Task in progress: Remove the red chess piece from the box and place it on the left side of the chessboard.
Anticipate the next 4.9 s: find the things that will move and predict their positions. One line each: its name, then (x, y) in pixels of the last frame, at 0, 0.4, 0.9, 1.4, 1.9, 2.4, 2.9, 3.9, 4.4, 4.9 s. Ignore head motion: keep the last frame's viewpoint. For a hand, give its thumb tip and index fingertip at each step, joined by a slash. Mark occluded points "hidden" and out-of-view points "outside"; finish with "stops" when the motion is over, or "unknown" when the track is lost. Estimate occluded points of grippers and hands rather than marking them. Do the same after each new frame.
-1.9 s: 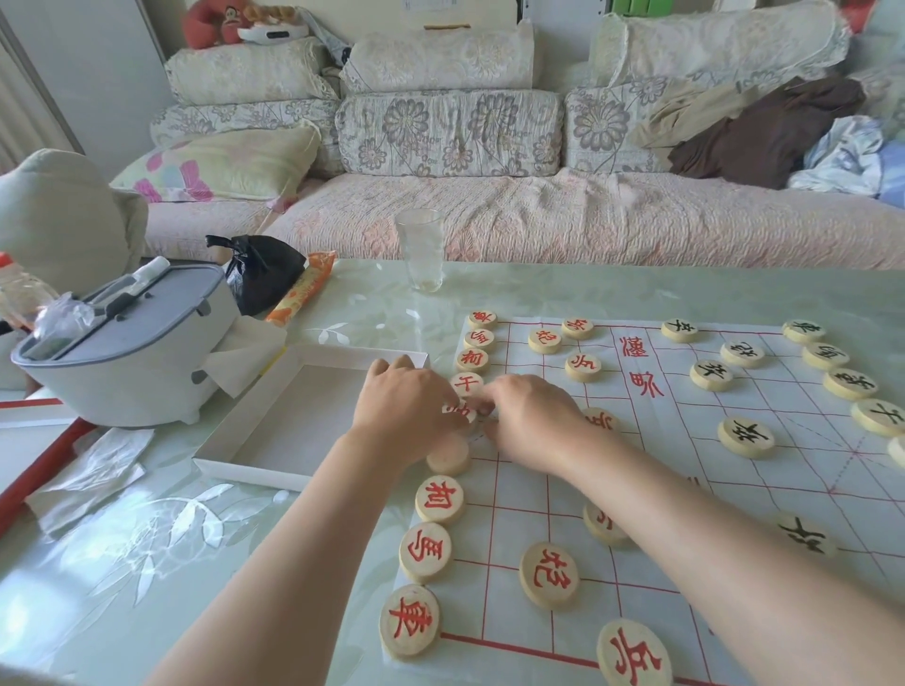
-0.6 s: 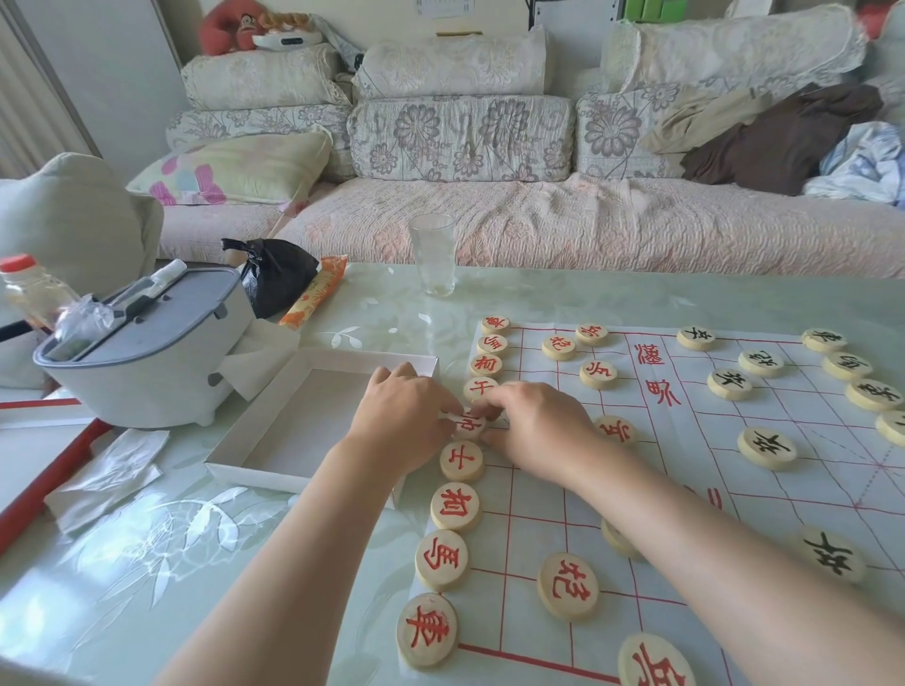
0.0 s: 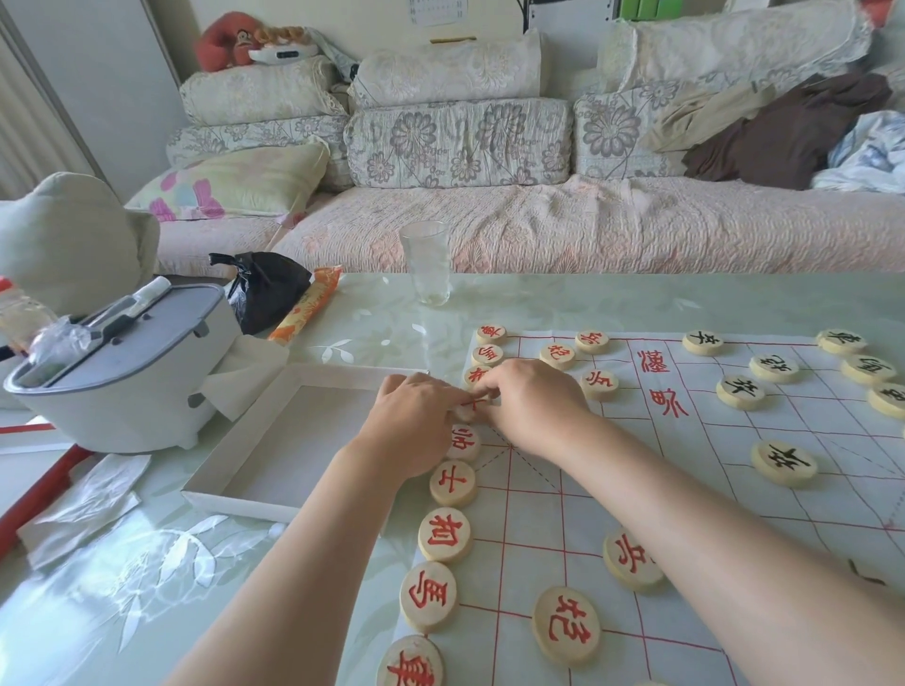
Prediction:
left hand: (449, 401)/(481, 385) (443, 401)/(478, 389) (443, 400)/(467, 391) (440, 405)/(464, 392) (445, 361)/(462, 347) (476, 372)/(482, 364) (478, 379)/(473, 358) (457, 354)/(465, 340) (468, 356)/(473, 339) (473, 359)/(474, 341)
right hand: (474, 404)/(462, 392) (475, 405)/(474, 397) (471, 410)/(468, 394) (481, 411)/(462, 395) (507, 373)/(484, 350) (479, 380)/(481, 374) (476, 378)/(477, 372) (505, 358)/(492, 344) (491, 354)/(478, 340) (489, 354)/(481, 341)

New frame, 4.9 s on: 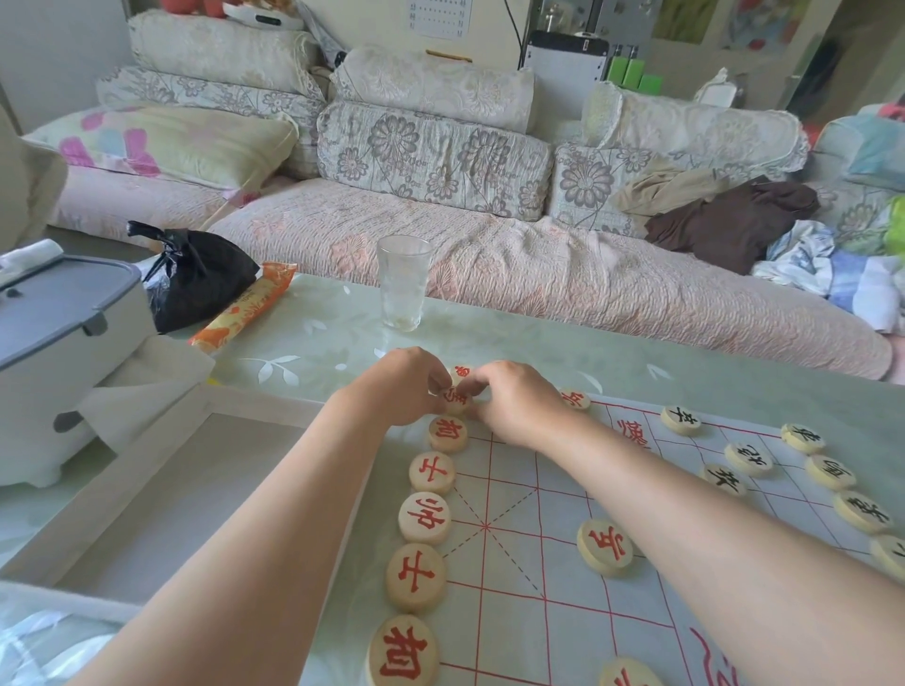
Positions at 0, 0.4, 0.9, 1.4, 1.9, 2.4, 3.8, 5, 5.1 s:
left hand: (446, 406)/(448, 383) (436, 369)/(445, 357) (435, 358)/(447, 350) (442, 367)/(451, 359) (453, 372)/(452, 358) (516, 401)/(520, 381) (566, 466)/(573, 434) (550, 406)/(559, 385) (550, 408)/(553, 386)
right hand: (465, 402)/(456, 385) (498, 375)/(457, 354) (473, 362)/(473, 349) (479, 369)/(462, 345) (476, 373)/(455, 349) (552, 402)/(527, 382) (588, 476)/(579, 432) (565, 400)/(567, 370) (567, 401)/(565, 370)

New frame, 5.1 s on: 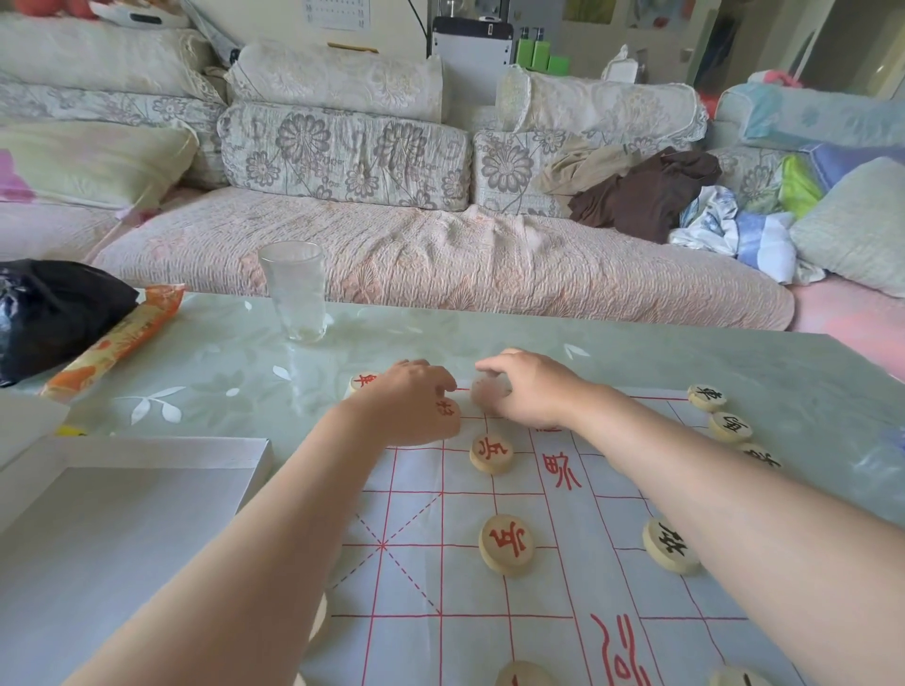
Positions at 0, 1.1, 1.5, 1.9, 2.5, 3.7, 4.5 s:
left hand: (454, 406)/(459, 383) (477, 466)/(482, 428) (475, 460)/(486, 437) (489, 499)/(487, 475) (493, 577)/(506, 541) (488, 582)/(497, 529) (498, 576)/(499, 512)
right hand: (475, 396)/(475, 363) (492, 477)/(488, 424) (495, 470)/(489, 413) (536, 538)/(494, 495) (520, 570)/(495, 514) (492, 582)/(492, 472) (495, 579)/(484, 485)

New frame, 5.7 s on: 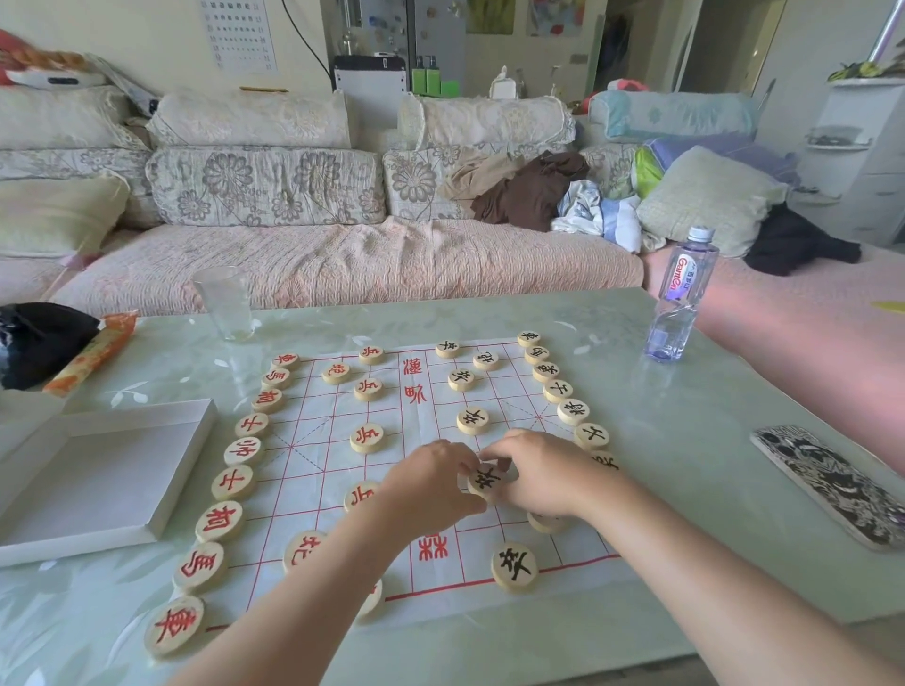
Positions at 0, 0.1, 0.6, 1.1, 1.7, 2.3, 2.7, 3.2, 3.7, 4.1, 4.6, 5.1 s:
left hand: (487, 496)/(483, 457) (490, 496)/(486, 457) (486, 494)/(486, 445) (487, 494)/(483, 447) (502, 540)/(499, 502) (512, 585)/(507, 537) (516, 588)/(504, 538) (523, 526)/(509, 490) (535, 518)/(535, 502) (535, 523)/(536, 491) (536, 531)/(538, 494) (543, 522)/(536, 493)
right hand: (481, 482)/(473, 467) (482, 486)/(486, 471) (494, 480)/(483, 452) (481, 489)/(480, 463) (528, 537)/(497, 508) (522, 595)/(508, 532) (524, 595)/(501, 526) (570, 501)/(547, 466) (551, 514)/(522, 486) (537, 515)/(516, 475) (540, 521)/(524, 478) (535, 528)/(526, 498)

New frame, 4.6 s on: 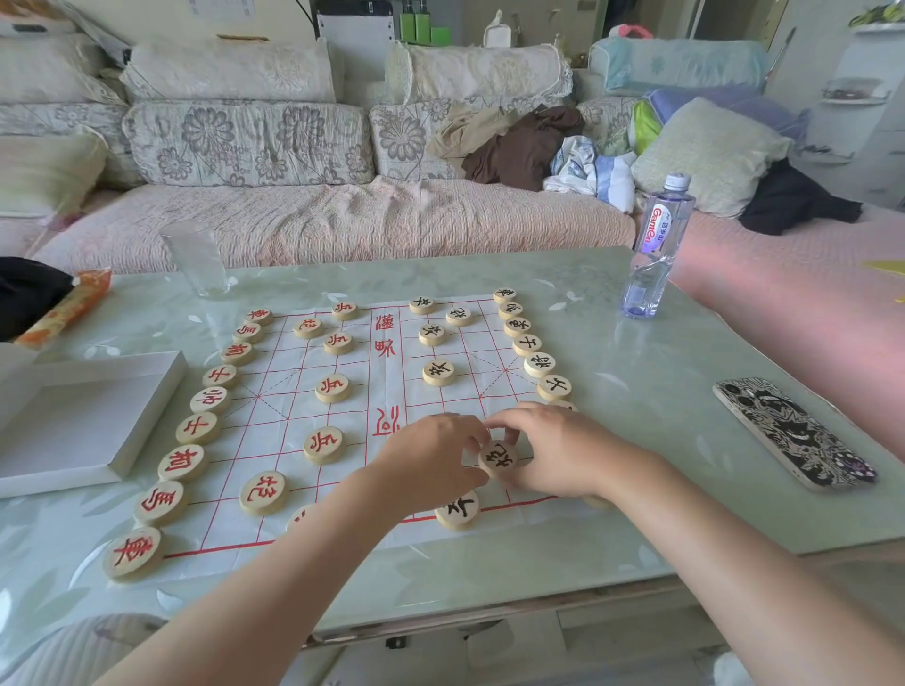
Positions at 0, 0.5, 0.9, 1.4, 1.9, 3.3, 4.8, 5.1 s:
left hand: (485, 472)/(490, 439) (492, 464)/(489, 438) (497, 451)/(496, 417) (581, 491)/(592, 476) (587, 499)/(602, 474) (569, 452)/(570, 431) (551, 416)/(552, 395) (557, 417)/(553, 398)
right hand: (488, 463)/(479, 424) (482, 468)/(479, 442) (562, 439)/(539, 410) (605, 502)/(581, 464) (604, 511)/(595, 476) (604, 445)/(587, 427) (572, 405)/(569, 398) (571, 419)/(567, 400)

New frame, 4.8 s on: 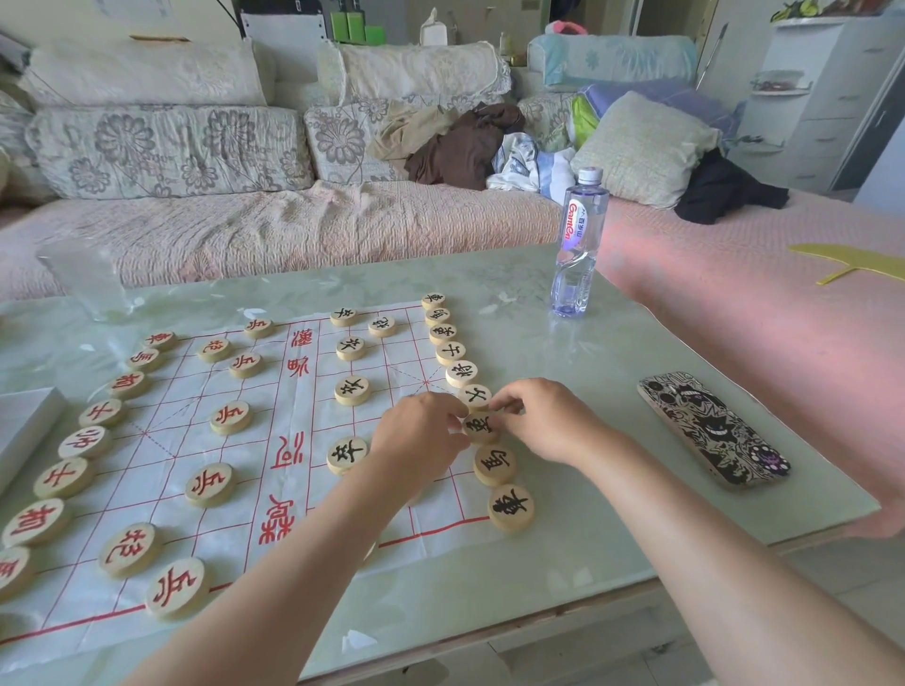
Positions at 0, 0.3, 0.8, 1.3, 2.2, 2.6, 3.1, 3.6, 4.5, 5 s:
left hand: (465, 430)/(467, 408) (471, 431)/(468, 411) (476, 428)/(470, 408) (451, 402)/(462, 382) (449, 392)/(452, 370) (440, 377)/(443, 369) (440, 368)/(439, 350) (435, 356)/(437, 343) (431, 337)/(434, 327) (435, 335)/(433, 321)
right hand: (489, 416)/(488, 409) (486, 432)/(484, 411) (495, 435)/(483, 410) (500, 395)/(467, 372) (494, 375)/(477, 359) (472, 363)/(469, 352) (485, 348)/(478, 339) (466, 346)/(459, 339) (455, 326)/(450, 319) (453, 326)/(450, 320)

